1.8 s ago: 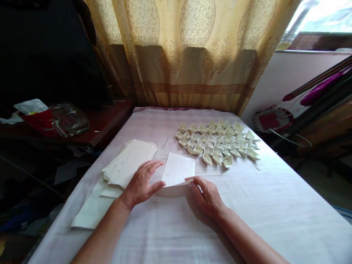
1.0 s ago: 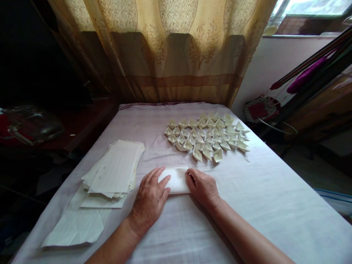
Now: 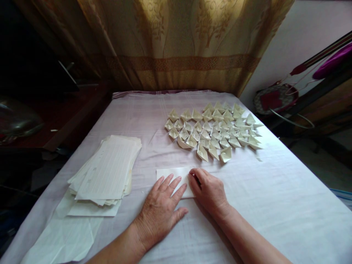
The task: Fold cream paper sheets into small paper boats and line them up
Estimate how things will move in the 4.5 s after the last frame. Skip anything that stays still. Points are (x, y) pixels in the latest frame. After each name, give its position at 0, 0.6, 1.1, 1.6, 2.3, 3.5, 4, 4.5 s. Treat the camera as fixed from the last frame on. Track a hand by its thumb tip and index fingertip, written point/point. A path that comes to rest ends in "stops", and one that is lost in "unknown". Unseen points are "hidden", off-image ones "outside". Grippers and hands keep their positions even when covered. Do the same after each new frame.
left hand: (187, 210)/(187, 187) (186, 208)/(187, 187) (185, 208)/(187, 187) (185, 206)/(187, 186) (186, 206)/(186, 187) (177, 216)/(188, 194) (155, 231)/(165, 201) (154, 227)/(165, 201)
right hand: (193, 175)/(190, 178) (192, 175)/(190, 178) (191, 175)/(189, 179) (191, 176)/(187, 176) (188, 183)/(188, 179) (196, 212)/(187, 197) (198, 210)/(189, 198) (175, 230)/(167, 199)

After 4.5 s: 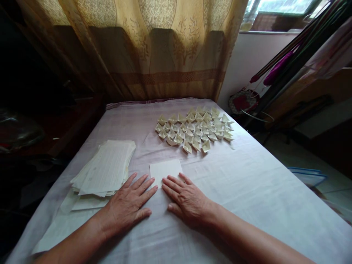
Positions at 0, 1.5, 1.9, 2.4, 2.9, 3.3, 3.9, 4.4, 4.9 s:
cream paper sheet: (166, 173) (165, 172) (164, 176) (167, 194) (161, 187) stops
left hand: (150, 212)/(158, 189) (155, 185)/(156, 185) (162, 196)/(161, 197) (156, 202)/(164, 198) (154, 193)/(154, 183) (160, 200)/(166, 190) stops
right hand: (167, 209)/(159, 187) (169, 186)/(170, 187) (171, 188)/(172, 193) (184, 199)/(177, 194) (174, 185)/(176, 190) (173, 182)/(176, 189) (174, 182)/(172, 180) (173, 182)/(169, 179) (173, 182)/(169, 178)

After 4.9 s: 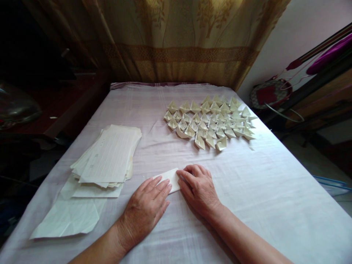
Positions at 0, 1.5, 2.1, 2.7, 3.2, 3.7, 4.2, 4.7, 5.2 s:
cream paper sheet: (167, 181) (167, 182) (164, 185) (168, 184) (175, 176) (175, 190) (171, 186) (171, 184) (171, 183)
left hand: (166, 199)/(174, 187) (154, 214)/(160, 199) (154, 211)/(162, 197) (155, 203)/(162, 192) (170, 181)/(170, 186) (164, 194)/(171, 192) (170, 204)/(167, 205) (163, 195)/(170, 186) (163, 194)/(165, 184)
right hand: (181, 179)/(176, 174) (182, 181)/(177, 175) (165, 213)/(160, 184) (176, 195)/(176, 173) (184, 196)/(183, 179) (183, 195)/(177, 193) (181, 191)/(179, 192) (176, 180)/(175, 174) (178, 180)/(175, 171)

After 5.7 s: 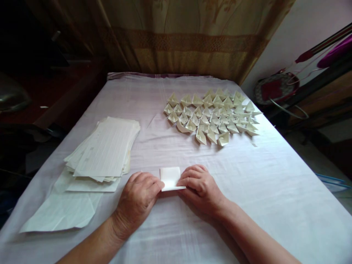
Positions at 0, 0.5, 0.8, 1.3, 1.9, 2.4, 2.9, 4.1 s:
left hand: (159, 187)/(164, 189) (164, 186)/(167, 188) (162, 180)/(164, 175) (163, 180)/(165, 177) (164, 188)/(170, 178) (164, 187)/(171, 177) (165, 187)/(170, 177) (164, 205)/(170, 185)
right hand: (178, 188)/(178, 189) (178, 183)/(177, 185) (180, 176)/(183, 188) (176, 169)/(178, 178) (177, 169)/(177, 174) (177, 169)/(177, 175) (179, 175)/(174, 173) (179, 179)/(177, 175)

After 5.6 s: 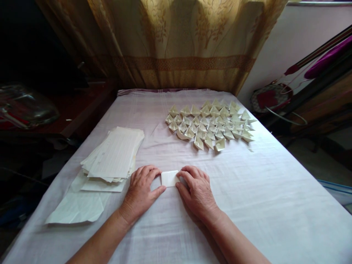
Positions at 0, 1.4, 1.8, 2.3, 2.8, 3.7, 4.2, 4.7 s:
cream paper sheet: (171, 178) (172, 174) (172, 174) (170, 170) (167, 172) (167, 171) stops
left hand: (162, 183)/(162, 173) (159, 184)/(168, 180) (158, 185)/(169, 182) (156, 185)/(167, 183) (158, 185)/(165, 180) (160, 187)/(168, 177) (158, 186)/(167, 177) (160, 191)/(168, 182)
right hand: (179, 181)/(177, 176) (183, 184)/(175, 180) (179, 185)/(174, 183) (172, 174)/(173, 174) (170, 170)/(168, 168) (168, 171)/(167, 165) (168, 176)/(170, 168) (179, 169)/(173, 167)

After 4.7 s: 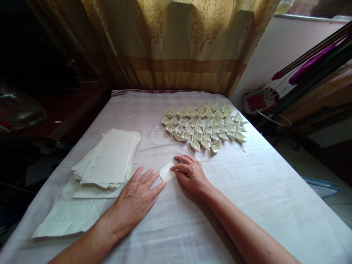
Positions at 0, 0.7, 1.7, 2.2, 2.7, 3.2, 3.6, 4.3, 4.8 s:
left hand: (159, 194)/(166, 184) (159, 195)/(165, 184) (165, 180)/(165, 173) (164, 182)/(171, 177) (167, 193)/(173, 184) (165, 189)/(172, 183) (169, 190)/(175, 183) stops
right hand: (177, 171)/(171, 169) (177, 170)/(171, 171) (174, 174)/(175, 166) (176, 174)/(169, 173) (177, 186)/(173, 186) (181, 177)/(182, 182) (181, 176)/(184, 181) stops

